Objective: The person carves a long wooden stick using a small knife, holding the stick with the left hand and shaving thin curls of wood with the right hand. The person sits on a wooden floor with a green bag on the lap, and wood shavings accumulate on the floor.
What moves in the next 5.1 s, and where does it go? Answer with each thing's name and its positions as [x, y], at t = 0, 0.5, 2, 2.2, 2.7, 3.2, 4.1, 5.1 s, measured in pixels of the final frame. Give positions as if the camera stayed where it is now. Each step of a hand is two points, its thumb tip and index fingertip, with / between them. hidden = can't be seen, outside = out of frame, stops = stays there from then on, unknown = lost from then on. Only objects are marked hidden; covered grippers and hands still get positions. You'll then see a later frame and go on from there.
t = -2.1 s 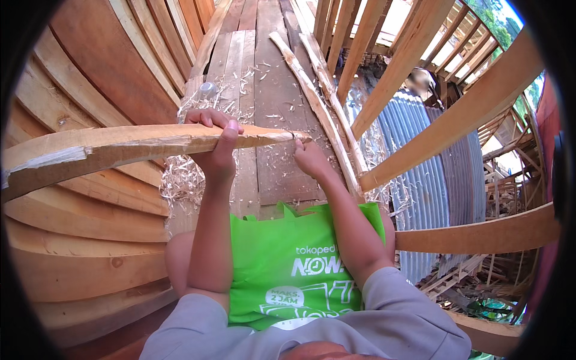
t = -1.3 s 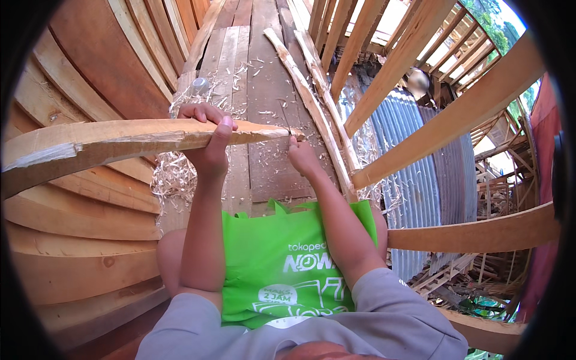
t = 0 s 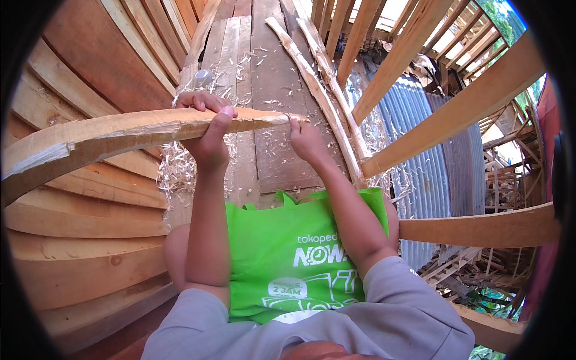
small knife: [290, 120] [302, 120] [303, 119] [281, 117] [297, 118] [302, 119] [309, 121] [300, 118]
right hand: [296, 121]/[298, 134] [302, 123]/[304, 139] [306, 123]/[309, 139] [284, 122]/[287, 132] [296, 122]/[299, 137] [305, 123]/[311, 137] [312, 122]/[314, 130] [300, 115]/[306, 132]

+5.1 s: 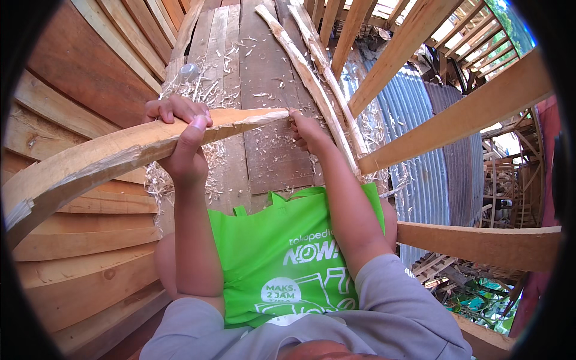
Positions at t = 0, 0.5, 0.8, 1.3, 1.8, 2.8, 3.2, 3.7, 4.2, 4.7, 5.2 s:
long carved wooden stick: [133, 147] [134, 132] [138, 117] [147, 113] [150, 111] [151, 108] [148, 110] [147, 112] [150, 116] [152, 121] [147, 123]
small knife: [291, 113] [330, 119] [309, 140] [280, 150] [308, 152] [315, 149] [264, 164] [276, 147] [310, 132] [309, 125] [296, 126]
left hand: [200, 120]/[169, 115] [209, 98]/[178, 103] [227, 86]/[194, 92] [247, 88]/[210, 89] [255, 86]/[216, 90] [257, 89]/[221, 96] [253, 89]/[217, 97] [253, 89]/[218, 94] [260, 95]/[221, 97] [263, 101]/[222, 100] [248, 96]/[209, 97]
right hand: [291, 110]/[298, 129] [313, 123]/[312, 126] [304, 150]/[308, 151] [286, 164]/[287, 161] [309, 165]/[313, 163] [289, 169]/[300, 164] [268, 181]/[270, 174] [276, 167]/[277, 164] [310, 148]/[312, 144] [301, 138]/[304, 137] [289, 134]/[293, 135]

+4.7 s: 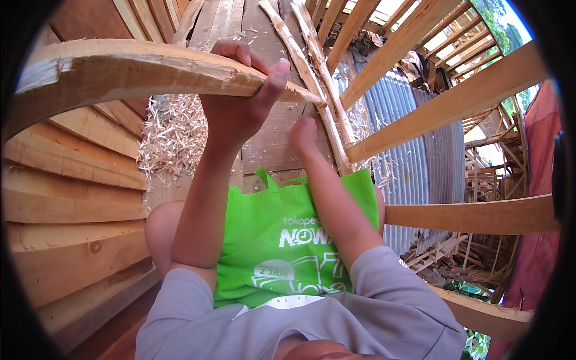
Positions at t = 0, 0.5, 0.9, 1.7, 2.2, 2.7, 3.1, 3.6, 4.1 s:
long carved wooden stick: [182, 70] [175, 72] [174, 73] [171, 76] [169, 78] [180, 101] [178, 88] [191, 74] outside
small knife: [302, 113] [290, 114] [266, 111] [290, 109] [261, 142] [270, 139] hidden hidden hidden
left hand: [288, 67]/[251, 61] [274, 62]/[239, 58] [270, 63]/[234, 59] [261, 57]/[225, 59] [269, 65]/[238, 64] [309, 98]/[287, 91] [309, 93]/[283, 84] [308, 94]/[287, 87] [330, 57]/[311, 44]
right hand: [294, 125]/[297, 125] [282, 121]/[286, 122] [268, 123]/[270, 118] [283, 119]/[285, 114] [279, 148]/[272, 146] [281, 144]/[278, 146] [273, 151]/[272, 150] [266, 159]/[267, 155] [258, 161]/[259, 159]

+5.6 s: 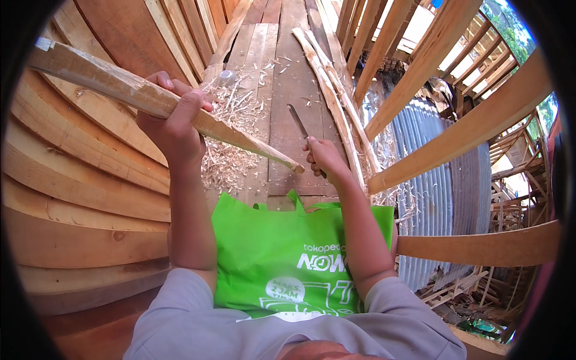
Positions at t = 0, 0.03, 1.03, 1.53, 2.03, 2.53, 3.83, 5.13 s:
long carved wooden stick: [153, 99] [153, 101] [164, 115] [172, 118] [171, 120] [168, 120] stops
small knife: [303, 132] [303, 132] [299, 137] [294, 143] [287, 141] [287, 146] [274, 138] [269, 139]
left hand: [195, 89]/[172, 81] [194, 89]/[170, 82] [196, 100]/[170, 96] [203, 106]/[176, 97] [202, 108]/[175, 99] [195, 107]/[168, 96] [195, 103]/[171, 99] [193, 103]/[170, 102]
right hand: [310, 139]/[307, 151] [310, 138]/[306, 151] [299, 141]/[300, 144] [298, 148]/[297, 163] [293, 143]/[289, 158] [292, 147]/[294, 164] [285, 143]/[286, 161] [275, 147]/[274, 164]

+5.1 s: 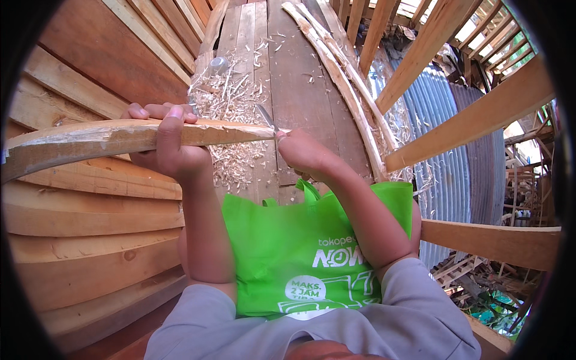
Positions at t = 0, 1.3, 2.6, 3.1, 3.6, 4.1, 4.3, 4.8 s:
small knife: [273, 126] [268, 125] [297, 127] [290, 125] [289, 129] [284, 126] [274, 123] [290, 129]
left hand: [171, 107]/[145, 111] [182, 113]/[150, 110] [178, 101]/[151, 104] [177, 100]/[156, 108] [167, 99]/[143, 106] [168, 97]/[149, 104] [166, 95]/[148, 101] [173, 105]/[142, 105]
right hand: [280, 134]/[281, 152] [276, 133]/[284, 154] [295, 133]/[297, 149] [292, 133]/[294, 148] [293, 139]/[294, 153] [292, 133]/[291, 151] [280, 131]/[282, 147] [290, 135]/[295, 148]

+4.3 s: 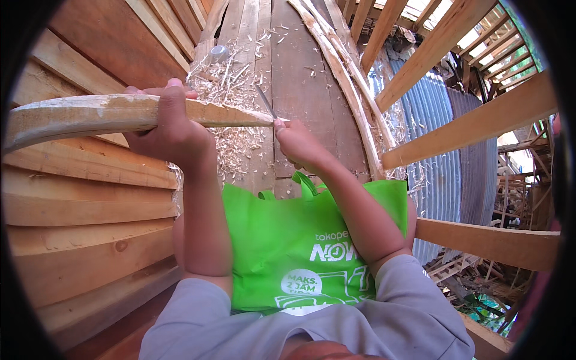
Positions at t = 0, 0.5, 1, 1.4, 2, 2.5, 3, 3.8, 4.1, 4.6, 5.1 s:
small knife: [273, 114] [288, 122] [286, 119] [263, 113] [265, 112] [264, 117] [280, 116] [279, 113] [257, 106] [260, 107] [252, 105]
left hand: [169, 76]/[149, 83] [176, 87]/[143, 85] [179, 86]/[146, 89] [180, 90]/[147, 92] [175, 90]/[146, 93] [176, 88]/[145, 93] [180, 85]/[148, 90] [182, 84]/[151, 88] [180, 85]/[153, 89] [181, 84]/[155, 89] [187, 89]/[155, 92]
right hand: [278, 122]/[279, 139] [288, 127]/[292, 141] [287, 126]/[289, 145] [271, 126]/[273, 148] [275, 124]/[275, 145] [269, 125]/[270, 147] [282, 125]/[282, 143] [277, 118]/[280, 137] [266, 110]/[283, 141] [267, 108]/[289, 140] [260, 106]/[287, 141]

